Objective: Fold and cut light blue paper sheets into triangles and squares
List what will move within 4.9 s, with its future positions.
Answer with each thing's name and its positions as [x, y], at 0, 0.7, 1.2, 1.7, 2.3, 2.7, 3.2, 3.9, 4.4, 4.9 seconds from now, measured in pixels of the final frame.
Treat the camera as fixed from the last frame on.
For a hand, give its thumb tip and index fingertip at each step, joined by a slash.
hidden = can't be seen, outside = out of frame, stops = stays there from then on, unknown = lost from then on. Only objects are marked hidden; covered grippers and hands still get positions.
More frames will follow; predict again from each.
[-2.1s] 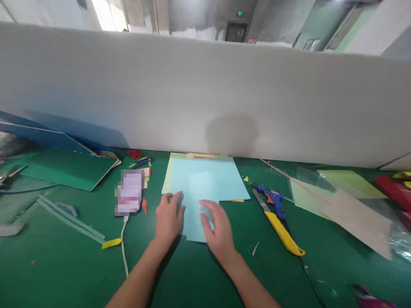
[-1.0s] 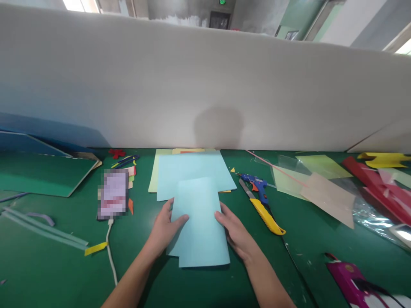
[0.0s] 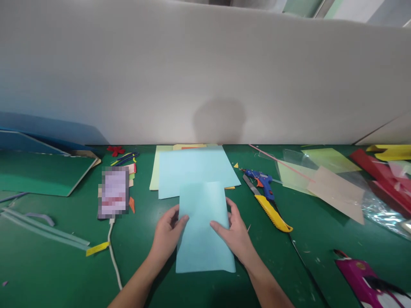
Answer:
folded light blue paper: [204, 226] [200, 230] [198, 233] [206, 235] [205, 233] [205, 233] [206, 232] [201, 243] stops
left hand: [188, 216]/[187, 207] [181, 218]/[183, 208] [179, 224]/[184, 210] [186, 224]/[190, 214] [184, 217]/[187, 213] [182, 214]/[183, 212] [183, 212]/[175, 208] [175, 206]/[172, 206] [176, 206]/[172, 206] [175, 206]/[168, 207]
right hand: [210, 220]/[223, 199] [223, 195]/[218, 188] [213, 190]/[207, 187] [210, 218]/[218, 200] [211, 218]/[219, 197] [212, 217]/[221, 197] [213, 217]/[222, 196] [207, 225]/[215, 201] [207, 224]/[213, 203] [205, 223]/[216, 200]

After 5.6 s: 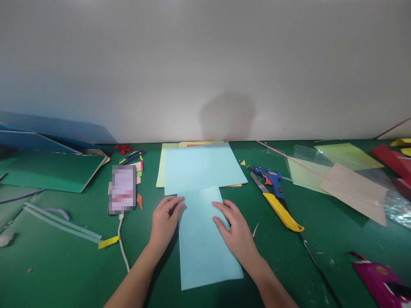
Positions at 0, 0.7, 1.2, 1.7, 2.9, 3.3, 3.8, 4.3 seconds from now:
folded light blue paper: [204, 235] [202, 233] [202, 233] [202, 234] [202, 233] [202, 232] [200, 230] [194, 220]
left hand: [182, 202]/[186, 200] [180, 203]/[184, 204] [179, 203]/[184, 204] [187, 209]/[187, 205] [206, 226]/[199, 207] [205, 225]/[203, 207] [199, 222]/[208, 212] [215, 240]/[210, 215]
right hand: [216, 215]/[211, 204] [214, 214]/[210, 202] [213, 213]/[209, 203] [208, 216]/[200, 206] [216, 205]/[210, 192] [221, 210]/[213, 198] [223, 218]/[213, 206] [215, 213]/[208, 201]

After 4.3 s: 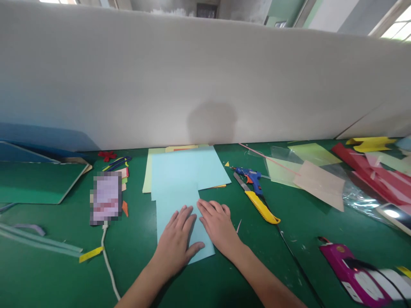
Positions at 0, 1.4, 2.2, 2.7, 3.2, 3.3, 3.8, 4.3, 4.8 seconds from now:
folded light blue paper: [182, 224] [177, 218] [178, 216] [177, 216] [178, 215] [176, 216] [169, 211] stops
yellow utility knife: [256, 201] [256, 201] [256, 201] [256, 201] [256, 202] [253, 204] [241, 225] [232, 239] [219, 244]
left hand: [203, 242]/[197, 218] [195, 230]/[199, 220] [194, 230]/[196, 229] [189, 230]/[197, 228] [198, 249]/[201, 227] [197, 247]/[200, 224] [191, 228]/[184, 233] [190, 226]/[185, 232] [187, 221]/[189, 219]
right hand: [202, 215]/[195, 204] [217, 252]/[201, 238] [196, 197]/[189, 191] [203, 184]/[197, 176] [253, 201]/[249, 192] [250, 203]/[246, 193] [244, 229]/[231, 218] [240, 240]/[223, 236] [228, 251]/[210, 237]

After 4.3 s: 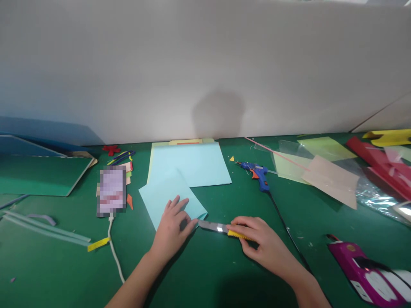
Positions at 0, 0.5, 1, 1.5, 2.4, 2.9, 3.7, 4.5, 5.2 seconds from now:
folded light blue paper: [172, 204] [173, 204] [173, 203] [173, 203] [173, 203] [174, 213] [174, 215] [174, 216] [175, 233]
yellow utility knife: [235, 233] [223, 237] [225, 236] [228, 235] [227, 231] [225, 241] [224, 243] [219, 235] [222, 243]
left hand: [193, 219]/[188, 225] [190, 215]/[192, 212] [192, 216]/[193, 200] [191, 217]/[194, 200] [198, 201]/[195, 190] [198, 212]/[197, 199] [197, 210]/[193, 194] [197, 210]/[193, 193] [195, 214]/[197, 199]
right hand: [243, 235]/[226, 230] [231, 244]/[213, 230] [227, 239]/[217, 225] [232, 238]/[220, 224] [230, 233]/[218, 221] [229, 245]/[216, 232] [229, 246]/[216, 233] [220, 236]/[210, 224] [224, 245]/[213, 232]

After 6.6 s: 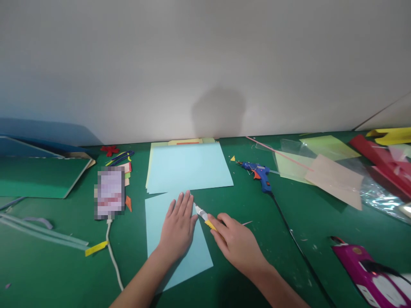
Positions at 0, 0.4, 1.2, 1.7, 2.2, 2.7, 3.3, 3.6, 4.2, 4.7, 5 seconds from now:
folded light blue paper: [175, 238] [177, 245] [180, 252] [180, 251] [180, 250] [186, 252] [182, 253] [176, 255] [177, 259] [196, 227] [199, 228]
yellow utility knife: [215, 228] [219, 232] [216, 230] [213, 219] [216, 217] [243, 213] [249, 212] stops
left hand: [195, 215]/[195, 195] [196, 215]/[197, 201] [196, 217]/[196, 198] [196, 216]/[194, 198] [195, 216]/[191, 198] [190, 210]/[185, 192] [193, 214]/[184, 193] [188, 224]/[186, 197] [181, 216]/[185, 199] [174, 197]/[170, 199] [174, 208]/[173, 186]
right hand: [214, 229]/[207, 217] [218, 234]/[209, 222] [217, 230]/[209, 218] [212, 220]/[205, 209] [217, 219]/[211, 209] [245, 214]/[235, 206] [197, 263]/[189, 228] [196, 268]/[186, 231] [208, 252]/[201, 217] [228, 220]/[233, 202] [232, 216]/[241, 194]

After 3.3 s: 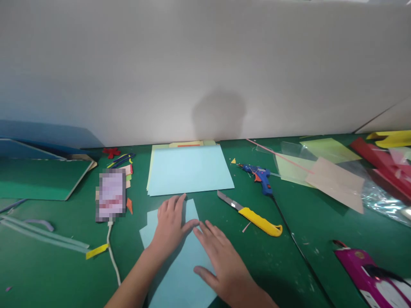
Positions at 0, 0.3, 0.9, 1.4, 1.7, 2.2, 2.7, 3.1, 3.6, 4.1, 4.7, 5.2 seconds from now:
folded light blue paper: [183, 257] [177, 258] [179, 262] [198, 230] [200, 231] [198, 238] [191, 239] [191, 242] [186, 242] stops
yellow utility knife: [250, 215] [250, 215] [250, 215] [250, 215] [250, 215] [250, 215] [250, 215] [250, 215] [250, 214] [259, 210] stops
left hand: [194, 217]/[185, 196] [189, 227]/[187, 199] [182, 218]/[187, 202] [175, 200]/[171, 202] [176, 211]/[174, 189] [171, 214]/[171, 208] [165, 207]/[168, 208] [167, 211]/[170, 212] [162, 209]/[166, 211] [160, 213]/[166, 212] [159, 211]/[166, 212] [197, 232]/[204, 232]
right hand: [198, 266]/[191, 231] [197, 272]/[188, 234] [210, 256]/[202, 220] [230, 223]/[235, 205] [233, 220]/[243, 197] [227, 221]/[235, 196] [224, 224]/[223, 202] [223, 220]/[223, 201] [245, 210]/[243, 199] [243, 200]/[242, 193] [207, 189]/[199, 182] [207, 185]/[199, 186]

